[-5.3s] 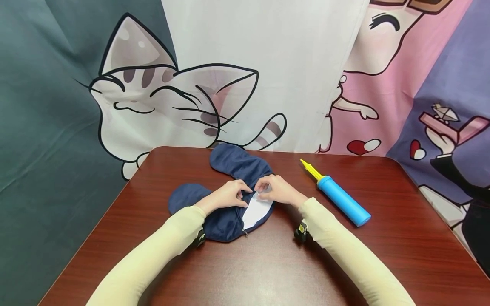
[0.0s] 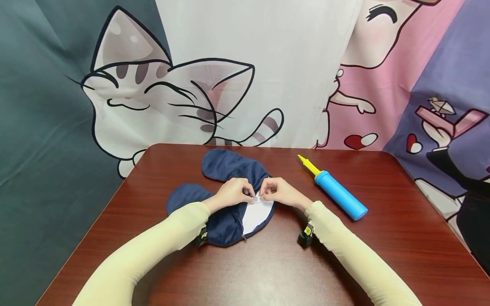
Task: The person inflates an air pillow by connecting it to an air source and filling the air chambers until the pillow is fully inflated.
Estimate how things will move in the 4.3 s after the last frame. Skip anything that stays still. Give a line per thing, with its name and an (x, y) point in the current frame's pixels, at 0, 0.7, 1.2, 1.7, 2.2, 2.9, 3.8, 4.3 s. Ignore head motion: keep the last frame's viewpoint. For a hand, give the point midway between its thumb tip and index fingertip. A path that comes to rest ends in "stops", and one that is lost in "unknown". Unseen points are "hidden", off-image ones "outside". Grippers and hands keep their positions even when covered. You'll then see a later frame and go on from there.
blue hand pump with yellow nozzle: (335, 190) (335, 190) (335, 190) (333, 190) (333, 190) (327, 187) (312, 199) (309, 200)
right hand: (260, 197) (261, 198) (298, 171) (322, 178) (326, 184) (318, 185) (303, 199) (302, 201)

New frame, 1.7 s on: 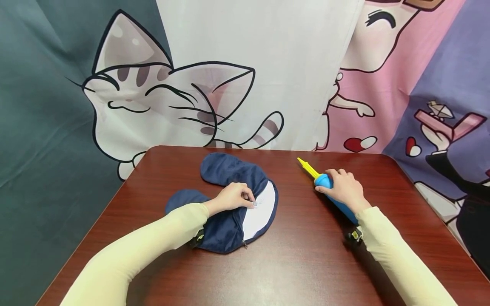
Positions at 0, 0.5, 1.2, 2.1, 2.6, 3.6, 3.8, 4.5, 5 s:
blue hand pump with yellow nozzle: (333, 192) (332, 192) (327, 189) (312, 201) (310, 203) (306, 204) (305, 200) (307, 201) (310, 203)
right hand: (322, 180) (326, 187) (318, 188) (303, 201) (302, 204) (299, 206) (298, 204) (301, 203) (312, 204)

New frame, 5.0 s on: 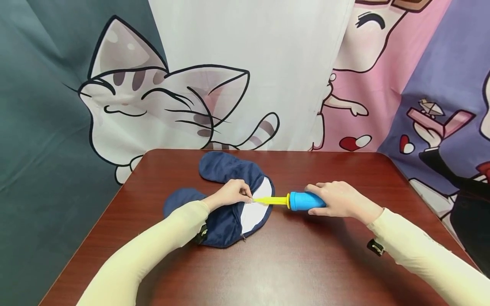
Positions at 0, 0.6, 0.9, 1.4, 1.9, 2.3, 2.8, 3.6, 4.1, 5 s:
navy U-shaped inflatable neck pillow: (232, 211) (232, 209) (232, 190) stops
blue hand pump with yellow nozzle: (306, 201) (306, 202) (306, 203) (305, 203) (305, 203) (306, 203) (315, 202) (343, 197) (356, 196) (340, 195)
left hand: (251, 202) (265, 191) (274, 195) (281, 201) (283, 204) (284, 203) (284, 200) (282, 198) stops
right hand: (309, 203) (309, 205) (309, 205) (308, 205) (308, 206) (310, 207) (321, 205) (351, 201) (364, 199) (346, 198)

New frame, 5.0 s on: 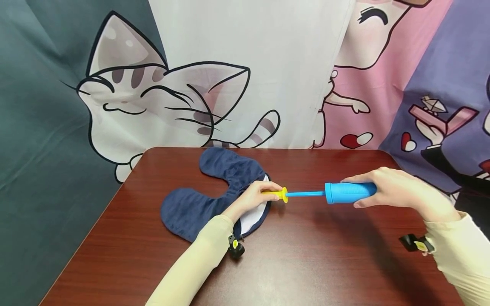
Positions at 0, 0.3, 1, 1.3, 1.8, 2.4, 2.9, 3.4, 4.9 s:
blue hand pump with yellow nozzle: (341, 193) (329, 193) (303, 192) (299, 191) (312, 191) (343, 187) (357, 187) (333, 185) (310, 188)
right hand: (348, 197) (334, 196) (308, 195) (304, 194) (324, 194) (355, 191) (371, 189) (342, 188) (319, 192)

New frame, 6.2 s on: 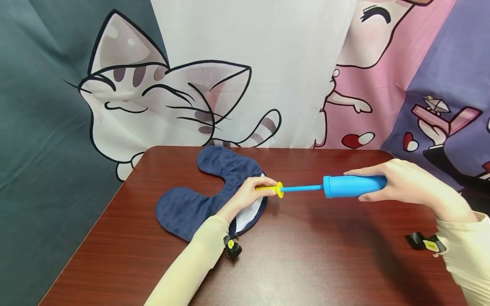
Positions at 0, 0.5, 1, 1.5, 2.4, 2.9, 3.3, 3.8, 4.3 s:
blue hand pump with yellow nozzle: (343, 186) (316, 187) (296, 188) (305, 187) (349, 186) (347, 185) (327, 187) (304, 189) (298, 194)
right hand: (353, 189) (325, 188) (304, 189) (313, 189) (362, 188) (358, 187) (334, 187) (312, 190) (306, 198)

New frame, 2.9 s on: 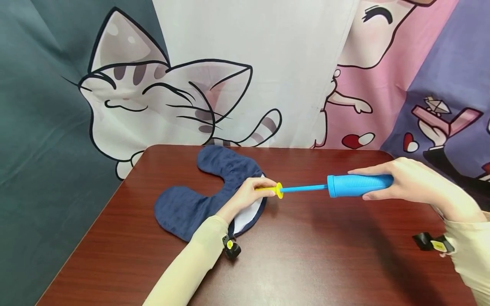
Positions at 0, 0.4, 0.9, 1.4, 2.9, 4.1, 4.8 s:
blue hand pump with yellow nozzle: (348, 185) (327, 187) (304, 189) (298, 194) (358, 192) (303, 196) (307, 197)
right hand: (358, 187) (335, 187) (312, 190) (306, 198) (370, 196) (308, 199) (313, 199)

